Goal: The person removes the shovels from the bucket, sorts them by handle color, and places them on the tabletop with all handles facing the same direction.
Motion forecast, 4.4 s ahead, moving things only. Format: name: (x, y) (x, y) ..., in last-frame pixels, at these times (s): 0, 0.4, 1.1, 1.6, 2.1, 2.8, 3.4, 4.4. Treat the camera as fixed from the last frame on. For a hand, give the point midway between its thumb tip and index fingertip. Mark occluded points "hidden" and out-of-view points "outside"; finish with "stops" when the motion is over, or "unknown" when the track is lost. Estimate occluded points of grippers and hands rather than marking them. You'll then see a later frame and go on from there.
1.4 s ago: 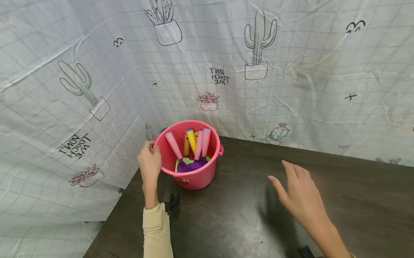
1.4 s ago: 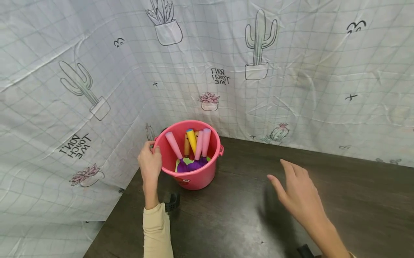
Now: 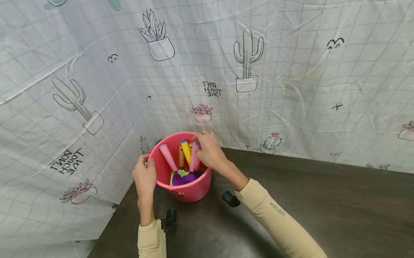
purple shovel with pink handle: (197, 165) (192, 167) (199, 160) (210, 154) (213, 145) (229, 143) (249, 143) (256, 148)
right hand: (202, 145) (197, 150) (204, 146) (226, 139) (241, 138) (253, 144) (255, 149) (264, 153)

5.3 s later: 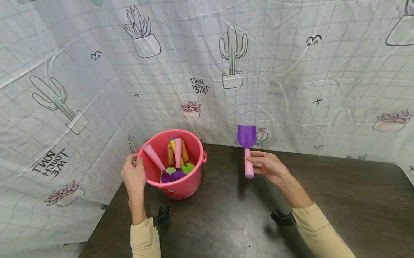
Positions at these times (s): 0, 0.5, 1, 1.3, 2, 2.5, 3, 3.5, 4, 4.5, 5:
purple shovel with pink handle: (247, 150) (247, 155) (247, 159) (247, 162) (245, 165) stops
right hand: (253, 155) (252, 159) (252, 163) (252, 167) (251, 170) (249, 171) (249, 172) (249, 170) (250, 159) (238, 156) (223, 155)

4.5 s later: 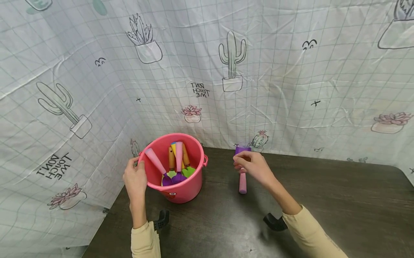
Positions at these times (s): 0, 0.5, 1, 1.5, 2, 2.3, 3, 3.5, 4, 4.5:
right hand: (239, 158) (225, 157) (212, 153) (203, 153) (196, 150) (191, 146) (184, 145) (185, 145) (184, 148) (184, 150)

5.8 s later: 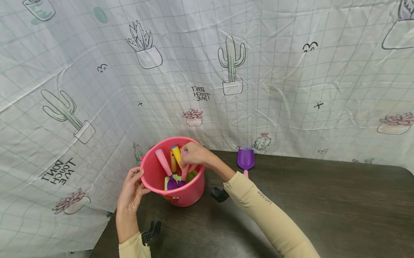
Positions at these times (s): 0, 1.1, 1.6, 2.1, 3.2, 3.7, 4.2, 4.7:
purple shovel with pink handle: (184, 176) (187, 166) (191, 164) (191, 152) (213, 140) (227, 133) (241, 129) (263, 137)
right hand: (190, 162) (200, 152) (201, 149) (207, 137) (231, 122) (242, 118) (258, 119) (273, 132)

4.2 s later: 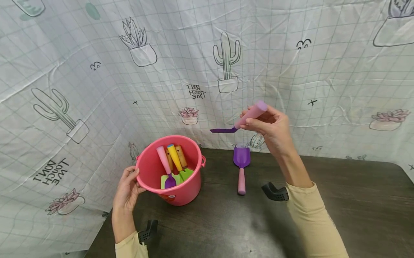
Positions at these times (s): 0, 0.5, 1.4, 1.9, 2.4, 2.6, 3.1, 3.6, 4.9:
purple shovel with pink handle: (237, 127) (258, 134) (274, 140) (278, 131) (274, 138) (273, 141) (274, 146) (276, 151) (272, 167)
right hand: (253, 117) (268, 129) (284, 141) (292, 139) (284, 145) (281, 148) (282, 153) (284, 158) (280, 172)

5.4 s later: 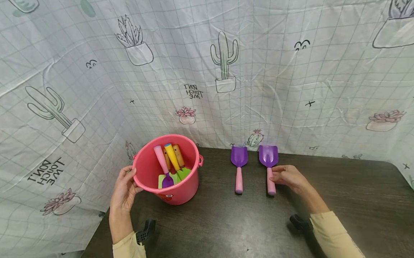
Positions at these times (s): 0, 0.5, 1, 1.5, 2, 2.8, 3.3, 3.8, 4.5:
right hand: (278, 173) (277, 174) (276, 173) (277, 171) (275, 166) (254, 155) (241, 157) (216, 156) (186, 159)

